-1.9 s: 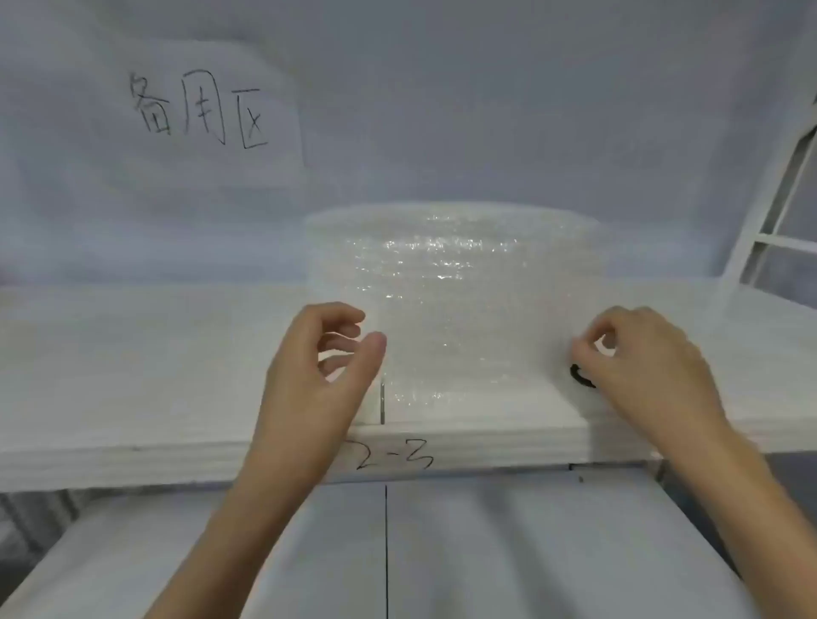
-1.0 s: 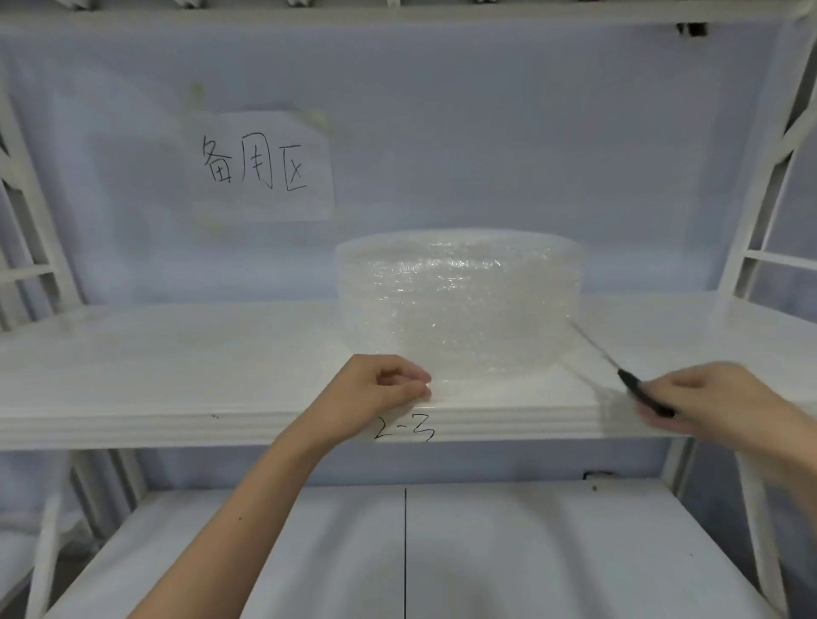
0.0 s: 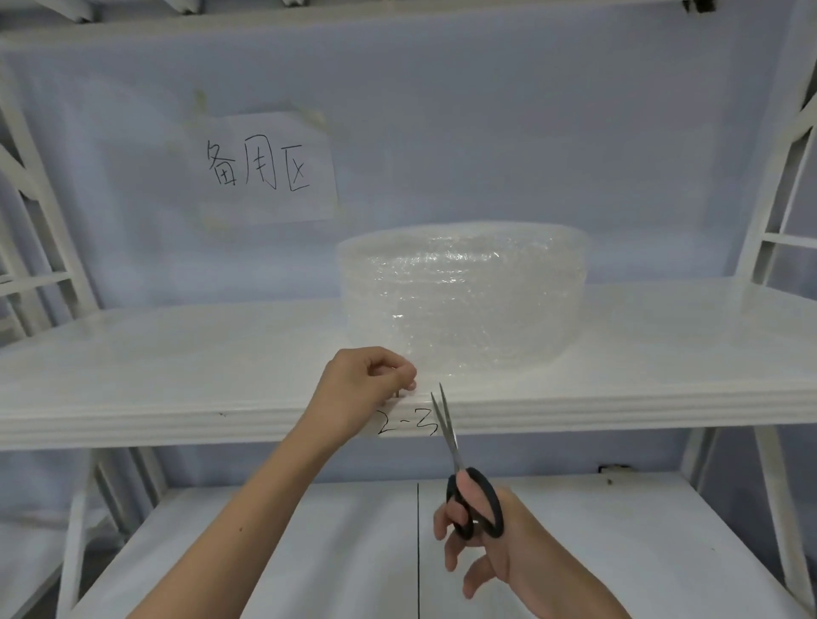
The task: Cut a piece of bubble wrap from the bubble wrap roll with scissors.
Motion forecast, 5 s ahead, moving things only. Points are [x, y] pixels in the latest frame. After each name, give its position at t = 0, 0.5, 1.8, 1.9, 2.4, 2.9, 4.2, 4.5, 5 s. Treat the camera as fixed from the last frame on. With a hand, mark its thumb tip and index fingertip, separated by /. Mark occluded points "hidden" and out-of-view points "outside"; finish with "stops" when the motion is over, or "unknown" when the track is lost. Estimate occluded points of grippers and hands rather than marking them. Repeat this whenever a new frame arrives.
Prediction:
black-handled scissors: [460, 470] [438, 423] [431, 415] [432, 416] [427, 415] [427, 422] [427, 397] [424, 398] [424, 383]
left hand: [409, 369]/[413, 376] [408, 375]/[408, 380] [409, 378]/[409, 385] [409, 382]/[409, 386] [406, 382]/[408, 390] [397, 363]/[406, 380] [394, 355]/[407, 377] [403, 344]/[408, 369] [411, 361]/[419, 378]
right hand: [432, 466]/[463, 530] [431, 427]/[437, 477] [419, 427]/[437, 471] [417, 430]/[438, 471] [418, 428]/[427, 480] [415, 436]/[425, 487] [413, 417]/[428, 462] [406, 413]/[428, 458] [405, 395]/[423, 445]

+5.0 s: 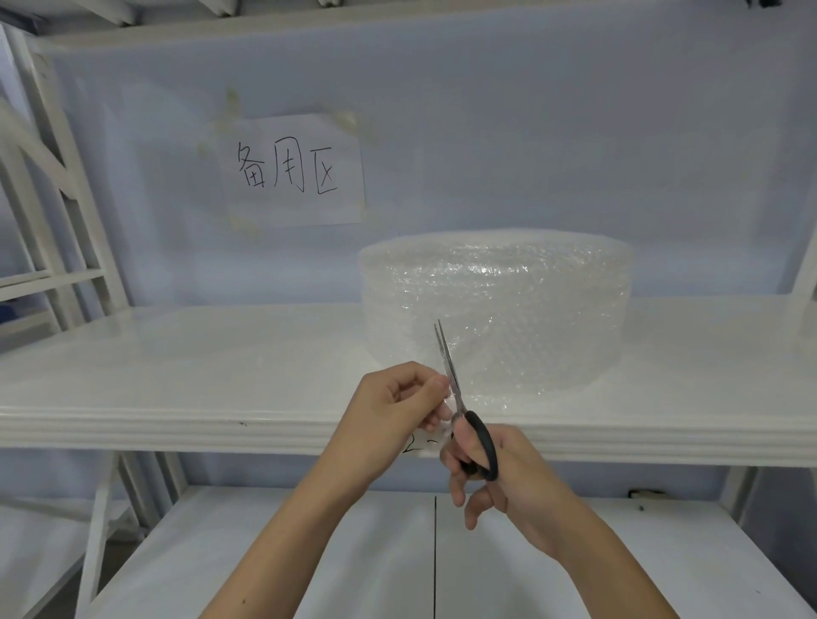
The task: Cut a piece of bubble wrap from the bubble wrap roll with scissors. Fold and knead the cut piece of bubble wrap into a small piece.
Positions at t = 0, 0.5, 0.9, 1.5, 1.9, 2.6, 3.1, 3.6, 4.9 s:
black-handled scissors: [462, 410] [460, 383] [453, 366] [490, 327] [637, 319] [630, 367] [629, 369] [595, 368] [595, 368]
small bubble wrap piece: hidden [440, 416] [442, 438] [368, 415] [325, 408] [306, 381] [308, 379] [282, 342] [269, 356]
left hand: [442, 379]/[451, 399] [447, 391]/[450, 414] [439, 398]/[447, 419] [379, 383]/[388, 398] [350, 367]/[360, 352] [336, 354]/[350, 341] [336, 353]/[351, 344] [318, 327]/[329, 310] [279, 331]/[291, 334]
right hand: [438, 419]/[456, 474] [439, 390]/[423, 439] [442, 373]/[437, 434] [466, 353]/[451, 346] [619, 315]/[616, 363] [639, 358]/[675, 395] [637, 364]/[679, 375] [308, 334]/[314, 354] [283, 349]/[287, 355]

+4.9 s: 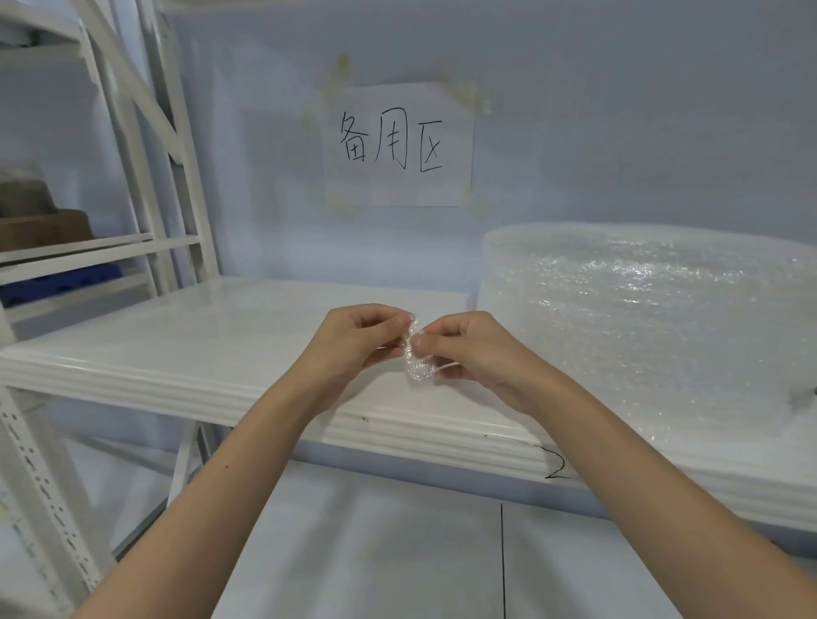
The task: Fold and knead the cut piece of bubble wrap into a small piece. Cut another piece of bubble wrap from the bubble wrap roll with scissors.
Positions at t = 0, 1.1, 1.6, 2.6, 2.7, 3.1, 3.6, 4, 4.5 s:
small bubble wrap piece: [417, 352] [401, 337] [405, 334] [361, 340] [359, 340] [354, 345] stops
left hand: [404, 320]/[414, 325] [398, 331]/[402, 336] [398, 338]/[398, 335] [354, 334]/[347, 338] [348, 335]/[346, 340] [341, 325]/[336, 343] [465, 321]/[465, 344] [631, 365]/[626, 381] [634, 397]/[638, 408]
right hand: [411, 342]/[411, 348] [401, 315]/[397, 327] [407, 306]/[402, 309] [373, 327]/[378, 330] [369, 331]/[376, 334] [376, 317]/[379, 327] [539, 390]/[548, 425] outside outside

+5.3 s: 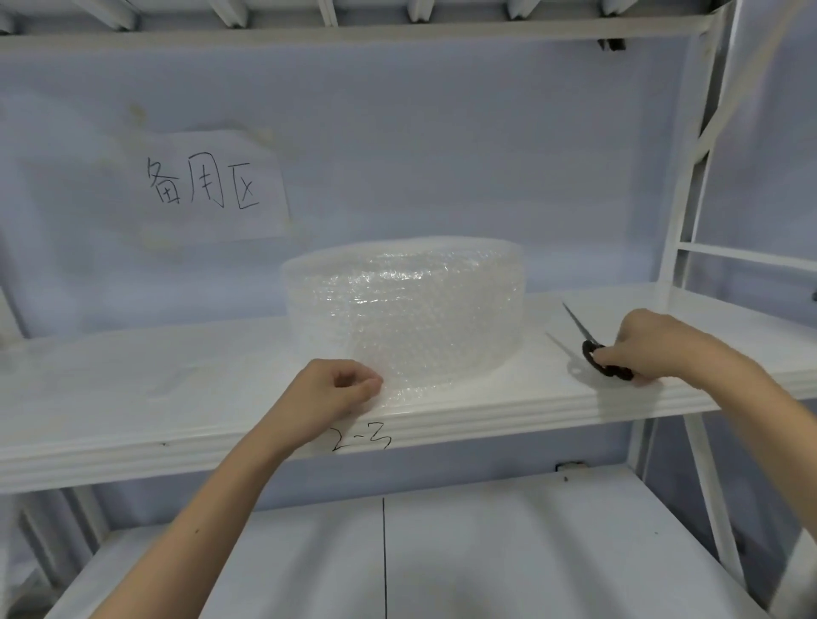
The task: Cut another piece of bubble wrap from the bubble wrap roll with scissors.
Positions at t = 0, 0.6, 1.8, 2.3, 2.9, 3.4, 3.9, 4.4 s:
black-handled scissors: [595, 347] [445, 474] [398, 437] [395, 433] [399, 425] [395, 422] [391, 406] [384, 389]
left hand: [375, 382]/[383, 388] [382, 389]/[386, 395] [372, 395]/[373, 403] [375, 402]/[378, 409] [383, 415]/[385, 421] [373, 368]/[379, 388] [373, 382]/[377, 396] [374, 386]/[378, 402]
right hand: [594, 355]/[626, 368] [431, 517]/[432, 529] [386, 443]/[399, 485] [382, 442]/[400, 486] [380, 433]/[391, 474] [373, 431]/[391, 473] [371, 414]/[389, 457] [362, 391]/[370, 441]

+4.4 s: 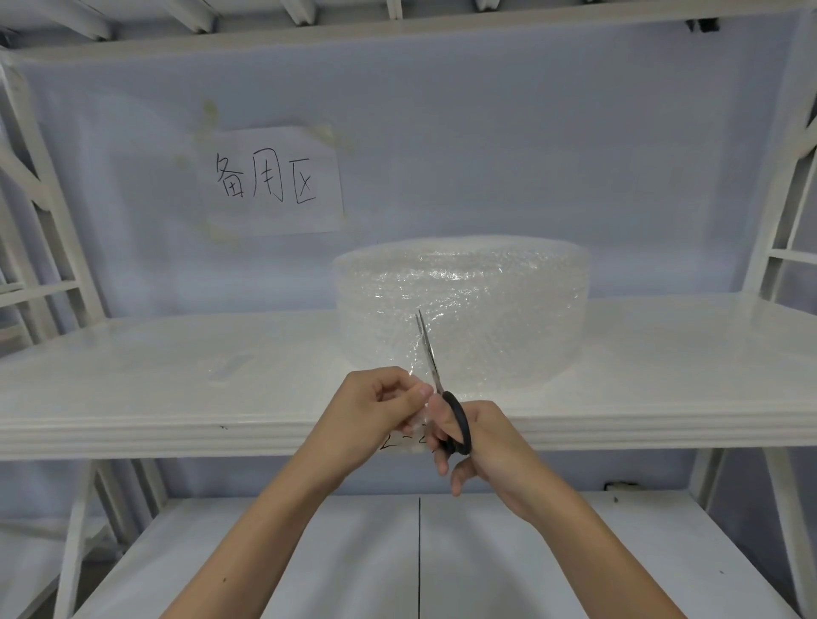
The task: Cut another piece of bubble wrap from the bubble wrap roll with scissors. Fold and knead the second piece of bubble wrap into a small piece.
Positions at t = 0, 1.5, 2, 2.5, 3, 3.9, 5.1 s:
black-handled scissors: [442, 393] [444, 358] [443, 343] [453, 316] [625, 297] [611, 349] [600, 366]
small bubble wrap piece: hidden [427, 420] [426, 426] [426, 449] [391, 419] [393, 418] [324, 382]
left hand: [427, 388]/[431, 405] [426, 400]/[424, 418] [424, 402]/[422, 420] [430, 420]/[432, 438] [388, 389]/[399, 395] [385, 385]/[405, 392] [326, 368]/[339, 368]
right hand: [418, 394]/[423, 445] [419, 366]/[456, 418] [424, 342]/[451, 406] [436, 314]/[458, 379] [579, 300]/[587, 323] [611, 362]/[633, 384] [311, 342]/[316, 351]

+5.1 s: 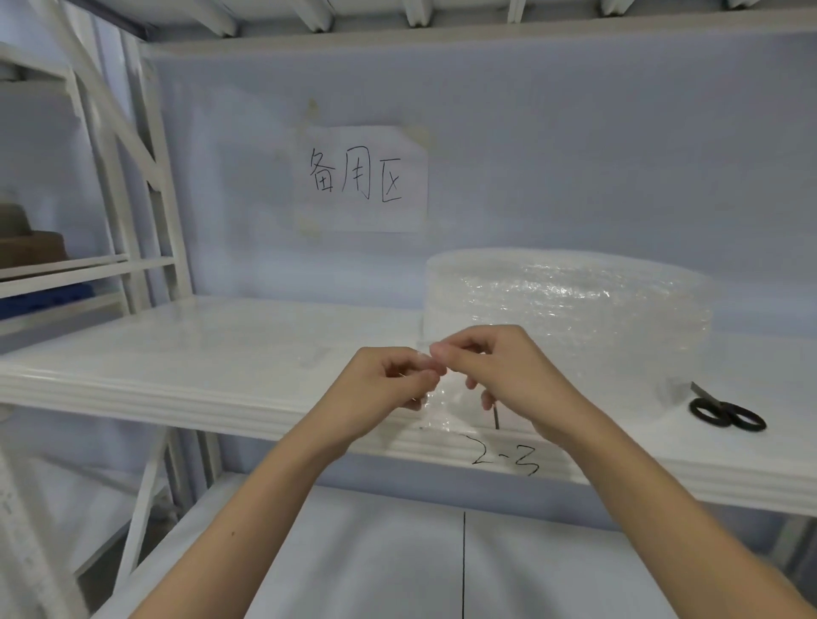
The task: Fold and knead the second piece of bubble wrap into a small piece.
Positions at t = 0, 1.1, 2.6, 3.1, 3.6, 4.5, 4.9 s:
small bubble wrap piece: [434, 389] [391, 354] [383, 361] [390, 358] [385, 362] [375, 353] [350, 339]
left hand: [435, 375]/[447, 376] [386, 330]/[401, 330] [381, 329]/[394, 330] [387, 332]/[385, 340] [382, 330]/[383, 339] [369, 338]/[369, 342] [347, 345]/[345, 341]
right hand: [429, 347]/[429, 356] [400, 322]/[399, 325] [397, 337]/[388, 340] [399, 348]/[394, 341] [393, 352]/[391, 346] [384, 328]/[376, 326] [354, 318]/[354, 320]

